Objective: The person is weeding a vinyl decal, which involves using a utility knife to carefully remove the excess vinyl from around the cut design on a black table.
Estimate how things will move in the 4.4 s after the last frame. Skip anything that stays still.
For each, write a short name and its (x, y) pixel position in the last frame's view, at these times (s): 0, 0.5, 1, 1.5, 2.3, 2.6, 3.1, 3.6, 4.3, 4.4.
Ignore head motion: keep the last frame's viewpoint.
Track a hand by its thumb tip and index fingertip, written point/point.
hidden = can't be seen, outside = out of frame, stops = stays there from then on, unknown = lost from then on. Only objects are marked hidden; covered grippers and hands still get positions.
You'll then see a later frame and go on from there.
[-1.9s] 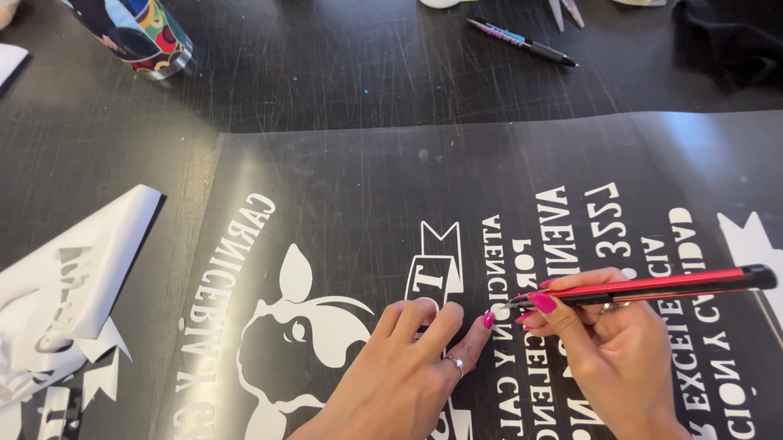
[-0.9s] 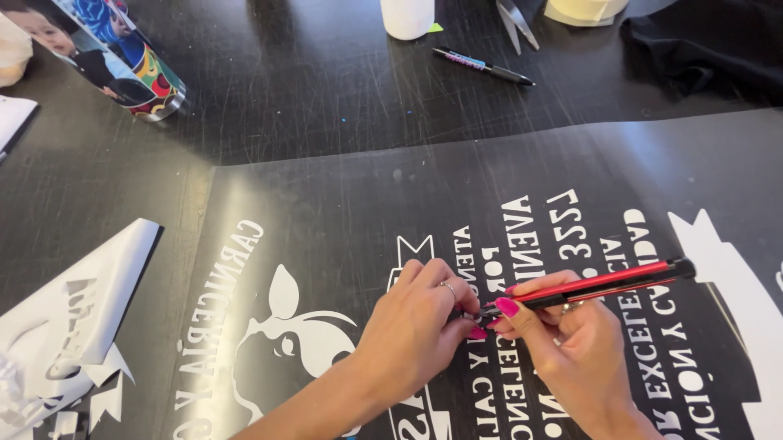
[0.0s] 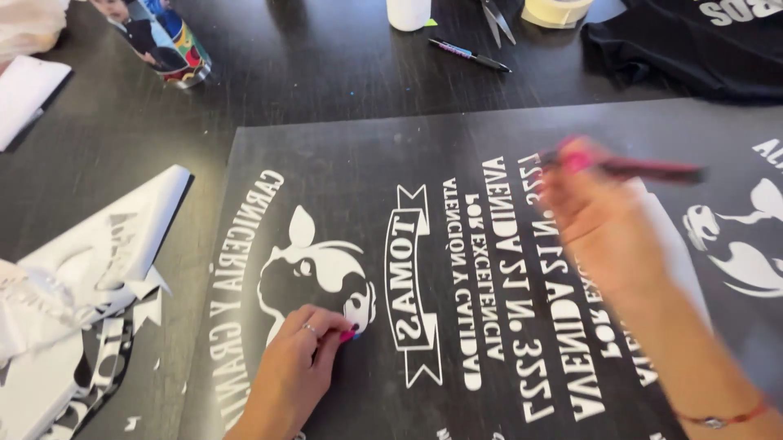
red and black utility knife: (624, 167) (661, 302) (566, 334) (568, 332) (568, 331) (566, 333) (570, 334) (570, 333) (681, 333) (657, 340)
left hand: (338, 337)/(346, 333) (363, 352)/(382, 347) (422, 386)/(446, 353) (428, 384)/(451, 348) (429, 386)/(448, 350) (427, 386)/(449, 350) (439, 390)/(462, 346) (427, 378)/(465, 343) (160, 355)/(140, 334) (79, 368)/(29, 351)
right hand: (569, 173)/(569, 154) (598, 300)/(581, 296) (500, 338)/(488, 360) (494, 332)/(488, 349) (497, 329)/(490, 340) (494, 333)/(489, 357) (494, 334)/(489, 346) (500, 332)/(491, 332) (624, 325)/(622, 307) (578, 331)/(573, 315)

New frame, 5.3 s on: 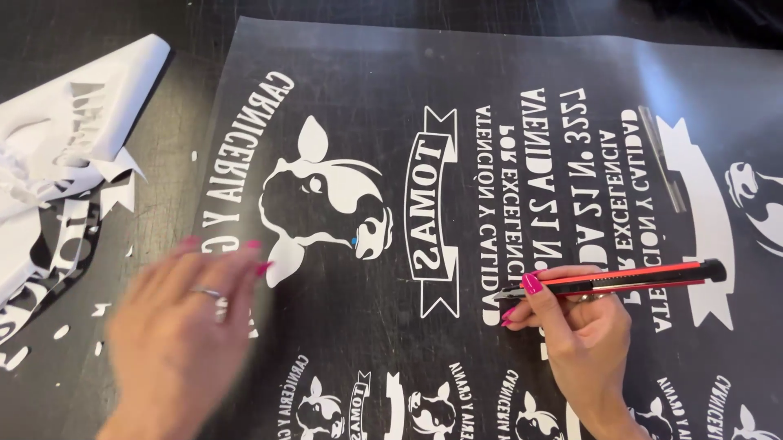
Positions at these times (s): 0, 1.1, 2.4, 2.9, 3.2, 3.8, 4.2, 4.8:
red and black utility knife: (614, 281) (615, 281) (613, 238) (611, 237) (610, 236) (610, 238) (608, 238) (599, 243)
left hand: (248, 258)/(250, 244) (469, 331)/(486, 291) (460, 281)/(462, 285) (462, 282)/(458, 279) (462, 280)/(459, 277) (465, 276)/(462, 273) (468, 277)/(472, 250) (486, 265)/(481, 258)
right hand: (532, 281)/(528, 292) (537, 281)/(532, 287) (533, 233)/(526, 236) (530, 230)/(532, 233) (530, 232)/(529, 237) (530, 229)/(534, 232) (531, 230)/(527, 237) (525, 242)/(521, 241)

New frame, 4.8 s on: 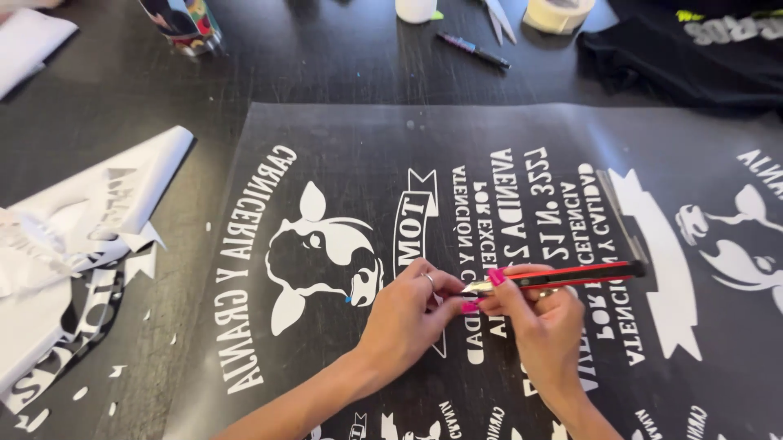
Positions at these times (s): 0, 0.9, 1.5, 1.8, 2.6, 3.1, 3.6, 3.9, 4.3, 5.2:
red and black utility knife: (558, 277) (603, 358) (584, 351) (585, 350) (589, 348) (591, 346) (590, 341) stops
left hand: (466, 301)/(463, 296) (446, 350)/(432, 365) (260, 204)/(242, 180) (455, 401)/(466, 356) (436, 399)/(468, 350) (476, 379)/(444, 408) (472, 373)/(454, 390) (467, 364)/(457, 367) (471, 365)/(458, 370) (474, 337)/(461, 354)
right hand: (496, 279)/(493, 278) (533, 358)/(527, 345) (512, 349)/(509, 348) (514, 346)/(510, 349) (520, 342)/(514, 344) (518, 339)/(509, 355) (520, 333)/(510, 348) (519, 330)/(515, 340) (514, 322)/(505, 351) (511, 327)/(506, 337)

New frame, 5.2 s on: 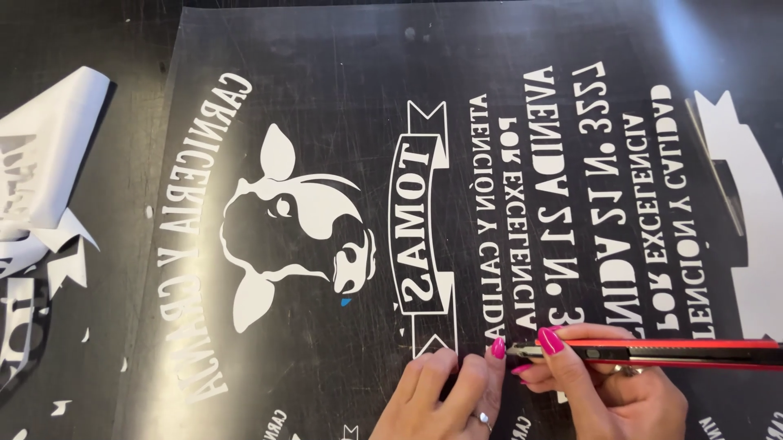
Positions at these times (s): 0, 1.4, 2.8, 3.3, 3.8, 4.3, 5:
red and black utility knife: (655, 352) (737, 399) (499, 262) (493, 275) (516, 275) (496, 289) (564, 328)
left hand: (495, 344)/(477, 368) (400, 378)/(392, 316) (385, 374)/(390, 316) (386, 372)/(386, 316) (406, 401)/(404, 359) (416, 398)/(402, 346) (101, 390)/(114, 388)
right hand: (544, 327)/(536, 339) (599, 367)/(593, 426) (436, 279)/(457, 266) (417, 299)/(432, 305) (451, 303)/(465, 295) (439, 313)/(446, 310) (462, 330)/(466, 321)

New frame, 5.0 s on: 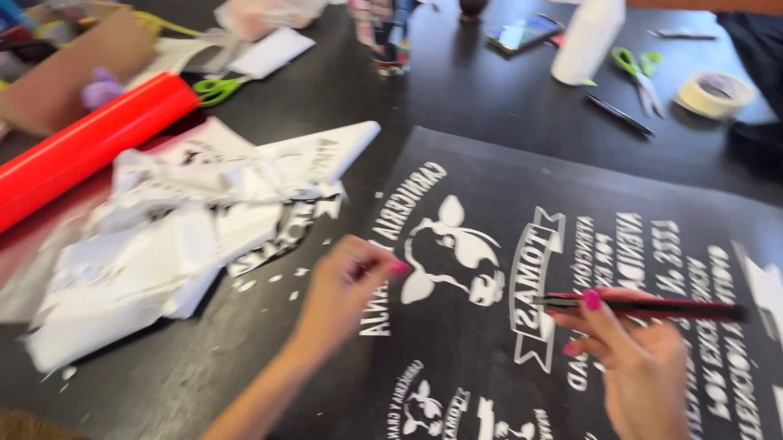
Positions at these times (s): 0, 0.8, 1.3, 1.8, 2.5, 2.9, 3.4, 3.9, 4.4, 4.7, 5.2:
red and black utility knife: (642, 308) (194, 210) (403, 280) outside (718, 236) (714, 237) (714, 237) (711, 233) (719, 236) (720, 238) (713, 240)
left hand: (393, 266)/(398, 267) (173, 240)/(162, 254) (376, 286)/(372, 281) (574, 379)/(592, 314) (607, 278)/(614, 241) (609, 280)/(613, 243) (607, 279)/(612, 246) (606, 279)/(609, 246) (606, 280)/(609, 246) (606, 279)/(616, 250) (600, 275)/(617, 251)
right hand: (582, 300)/(581, 301) (160, 216)/(151, 200) (415, 282)/(396, 271) (754, 332)/(761, 314) (665, 230)/(659, 238) (665, 230)/(657, 238) (666, 231)/(660, 238) (662, 226)/(657, 235) (668, 235)/(660, 244) stops

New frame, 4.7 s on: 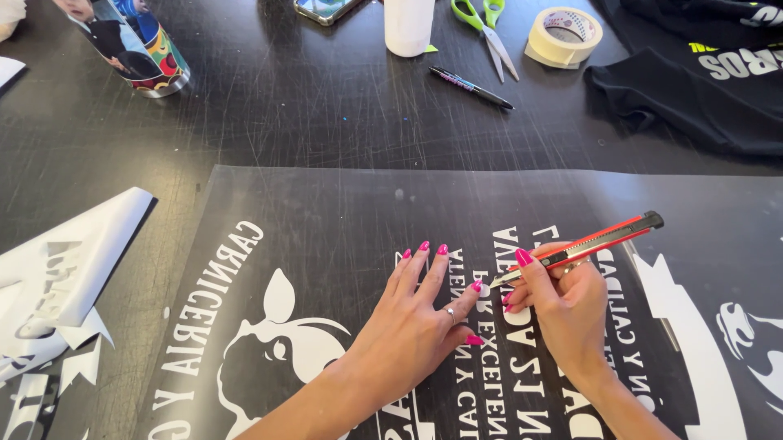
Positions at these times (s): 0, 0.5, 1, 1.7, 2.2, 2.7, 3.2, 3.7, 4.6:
red and black utility knife: (580, 249) (574, 252) (579, 250) (574, 249) (620, 237) (603, 264) (588, 287) (582, 281) (591, 287)
left hand: (472, 333)/(475, 289) (465, 328)/(477, 290) (467, 328)/(476, 289) (449, 317)/(476, 289) (469, 297)/(459, 309) (454, 310)/(446, 321) (448, 348)/(471, 338) (453, 350)/(462, 344) (471, 342)/(469, 336)
right hand: (524, 258)/(522, 265) (522, 257)/(519, 263) (525, 258)/(525, 264) (521, 254)/(517, 266) (564, 241)/(554, 238) unknown

